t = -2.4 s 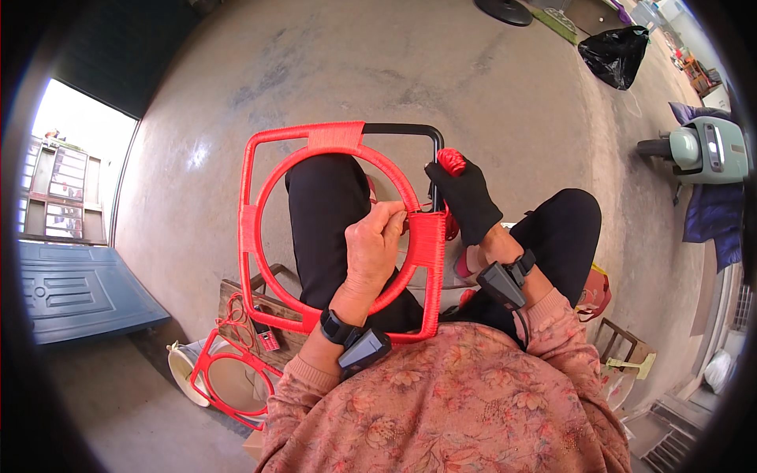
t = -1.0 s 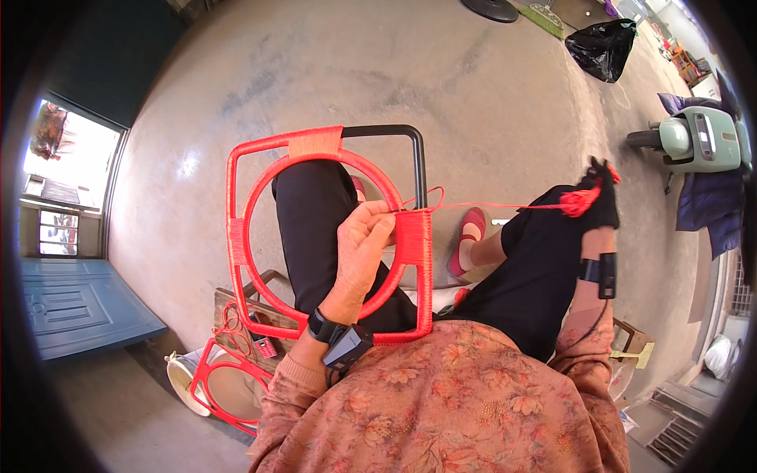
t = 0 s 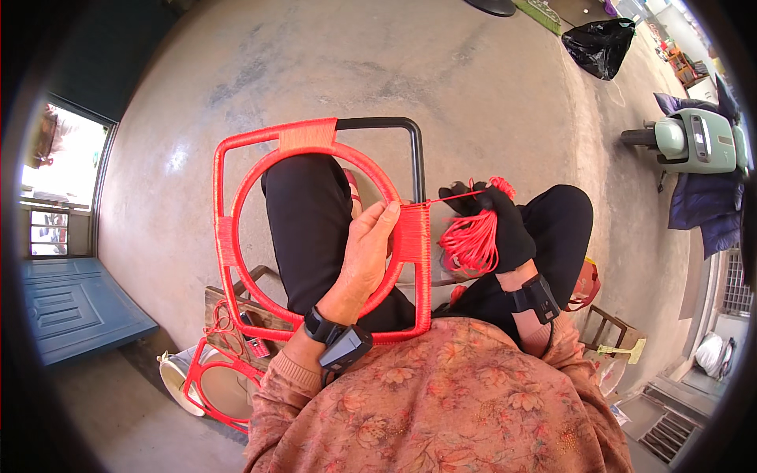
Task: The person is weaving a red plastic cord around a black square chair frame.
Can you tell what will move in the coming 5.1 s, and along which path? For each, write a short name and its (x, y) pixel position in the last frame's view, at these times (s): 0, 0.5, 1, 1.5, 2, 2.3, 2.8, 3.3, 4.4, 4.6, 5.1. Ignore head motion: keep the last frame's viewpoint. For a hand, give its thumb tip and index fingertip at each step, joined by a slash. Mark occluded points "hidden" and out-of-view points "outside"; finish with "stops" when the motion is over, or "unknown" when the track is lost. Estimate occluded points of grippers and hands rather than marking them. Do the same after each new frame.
bundle of red plastic cord: (474, 232) (483, 222) (413, 187) (358, 195) (449, 184) (442, 184) (551, 181) (455, 216) (445, 216) (444, 218) (463, 227)
left hand: (392, 204)/(407, 209) (399, 205)/(418, 206) (387, 208)/(365, 180) (390, 216)/(398, 203) (385, 210)/(395, 197) (384, 208)/(393, 196) (390, 211)/(387, 198) (392, 211)/(391, 202) stops
right hand: (489, 193)/(474, 193) (490, 180)/(491, 198) (424, 203)/(410, 182) (427, 208)/(416, 194) (468, 180)/(457, 163) (454, 193)/(439, 164) (551, 169)/(541, 159) (445, 190)/(436, 187) (423, 206)/(419, 204) (422, 206)/(418, 204) (440, 213)/(438, 214)

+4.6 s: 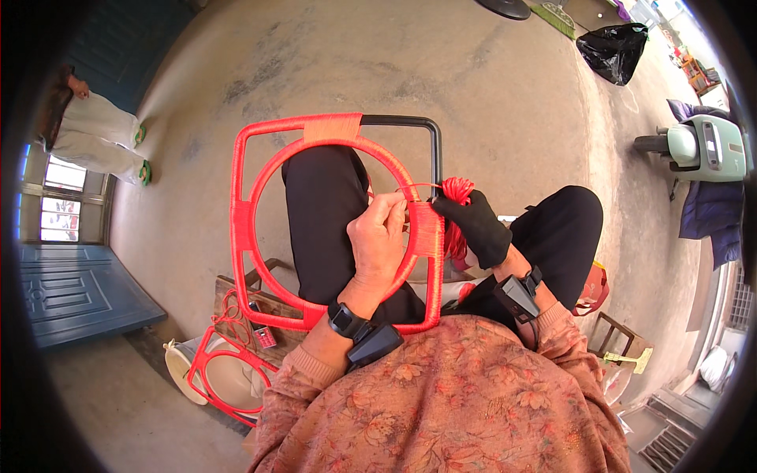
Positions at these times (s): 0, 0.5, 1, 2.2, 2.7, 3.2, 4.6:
bundle of red plastic cord: (455, 214) (474, 224) (455, 226) (422, 210) (502, 172) (550, 214) (495, 215)
left hand: (401, 202)/(403, 200) (402, 203)/(407, 197) (403, 202)/(408, 200) (391, 197)/(388, 194) (399, 200)/(394, 192) (405, 206)/(411, 203) (399, 197)/(407, 200)
right hand: (434, 202)/(431, 200) (452, 209)/(450, 210) (447, 192)/(427, 201) (418, 221)/(406, 188) (510, 175)/(504, 155) (559, 200)/(550, 185) (478, 202)/(478, 204)

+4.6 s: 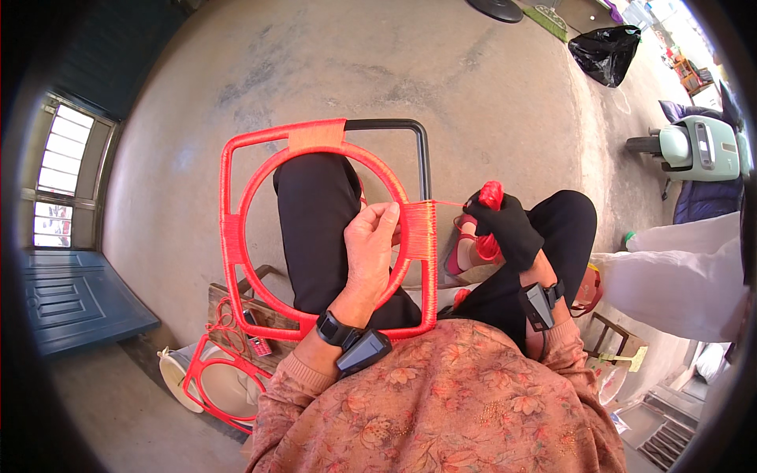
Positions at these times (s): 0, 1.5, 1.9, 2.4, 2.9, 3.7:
square chair frame wrapped in red cord: (325, 229) (300, 233) (297, 246) (318, 238) (339, 229) (336, 224)
bundle of red plastic cord: (488, 221) (511, 298) (506, 290) (568, 245) (465, 232) (486, 231)
left hand: (392, 205)/(400, 208) (253, 209)/(302, 195) (228, 247)/(291, 225) (405, 212)/(411, 206) (410, 226)/(408, 218) (434, 217)/(443, 217)
right hand: (471, 209)/(471, 210) (507, 340)/(481, 325) (500, 331)/(473, 327) (584, 208)/(570, 203) (442, 213)/(442, 220) (504, 190)/(491, 201)

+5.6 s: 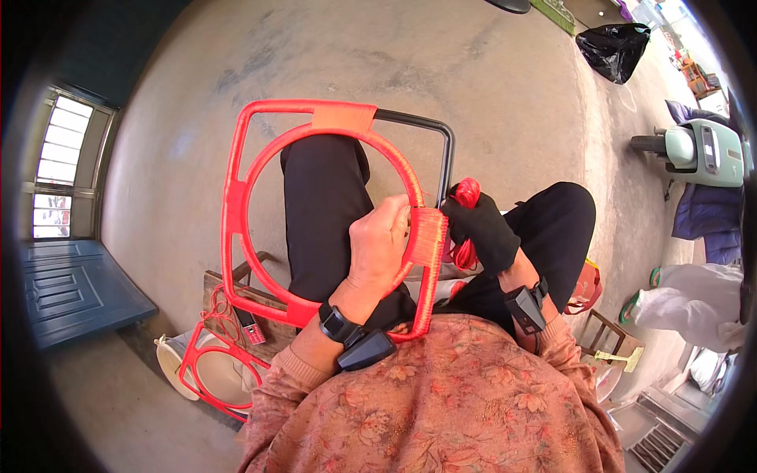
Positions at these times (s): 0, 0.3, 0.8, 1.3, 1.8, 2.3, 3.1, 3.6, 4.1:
bundle of red plastic cord: (466, 225) (475, 227) (627, 237) (411, 217) (427, 202) (540, 207) (437, 187) (431, 197) (434, 199)
left hand: (404, 206)/(406, 200) (408, 201)/(413, 202) (416, 203)/(436, 211) (405, 208)/(413, 202) (407, 220)/(397, 195) (405, 201)/(409, 194) (404, 199)/(406, 200) (404, 201)/(410, 200) (401, 204)/(404, 195)
right hand: (442, 202)/(445, 215) (465, 188)/(455, 200) (648, 213)/(636, 207) (423, 234)/(413, 206) (421, 218)/(418, 183) (545, 193)/(541, 186) (441, 191)/(431, 184) (440, 199)/(427, 188) (439, 205)/(429, 194)

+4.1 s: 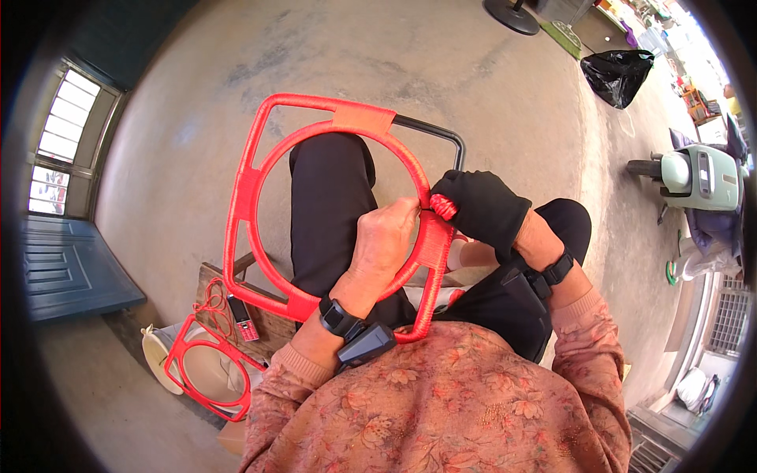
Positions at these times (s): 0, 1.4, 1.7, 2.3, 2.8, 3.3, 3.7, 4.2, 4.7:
bundle of red plastic cord: (444, 207) (496, 234) (484, 240) (483, 231) (623, 259) (424, 168) (375, 178) (429, 179) (430, 200)
left hand: (413, 208)/(416, 200) (409, 200)/(414, 201) (407, 197)/(415, 200) (415, 199)/(435, 203) (426, 202)/(440, 203) (406, 202)/(393, 177) (403, 208)/(408, 197) (390, 194)/(399, 197) (399, 194)/(407, 189)
right hand: (447, 213)/(439, 201) (502, 203)/(490, 193) (468, 216)/(459, 222) (495, 182)/(489, 196) (645, 244)/(635, 243) (437, 193)/(425, 163) (452, 198)/(441, 184) (446, 187)/(445, 172) (436, 209)/(429, 195)

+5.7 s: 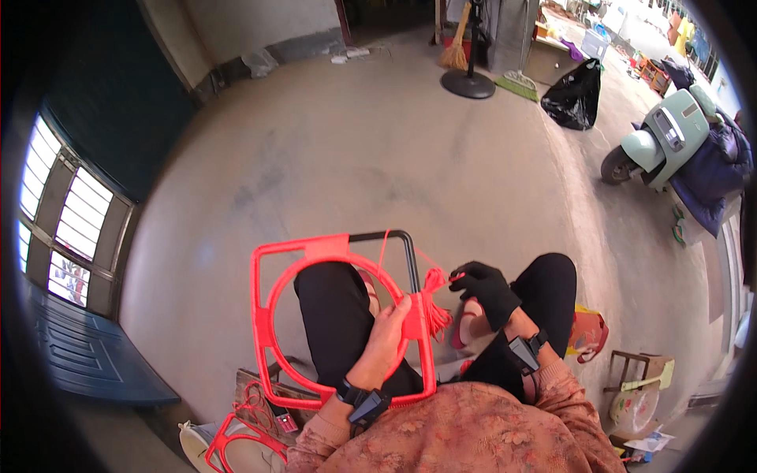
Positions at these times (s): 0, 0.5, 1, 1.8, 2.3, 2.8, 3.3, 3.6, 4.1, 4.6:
square chair frame wrapped in red cord: (339, 322) (340, 319) (339, 320) (339, 321) (340, 320) (339, 320) (341, 320) (344, 318) (331, 317) (310, 333)
bundle of red plastic cord: (434, 303) (432, 302) (490, 260) (460, 300) (502, 292) (492, 294) (482, 296) (453, 316) (528, 306) (501, 330)
left hand: (404, 296)/(418, 296) (405, 296)/(416, 295) (403, 301)/(407, 297) (396, 303)/(397, 295) (395, 299)/(399, 297) (396, 298)/(402, 299) (411, 300)/(414, 300) (415, 299)/(421, 299) (323, 295)/(350, 287) (281, 336)/(307, 320)
right hand: (459, 276)/(453, 272) (453, 276)/(451, 273) (496, 265)/(484, 258) (439, 290)/(439, 292) (491, 276)/(488, 280) (504, 253)/(496, 269) (476, 267)/(484, 285) (435, 297)/(440, 307) (539, 267)/(519, 286) (500, 339)/(477, 342)

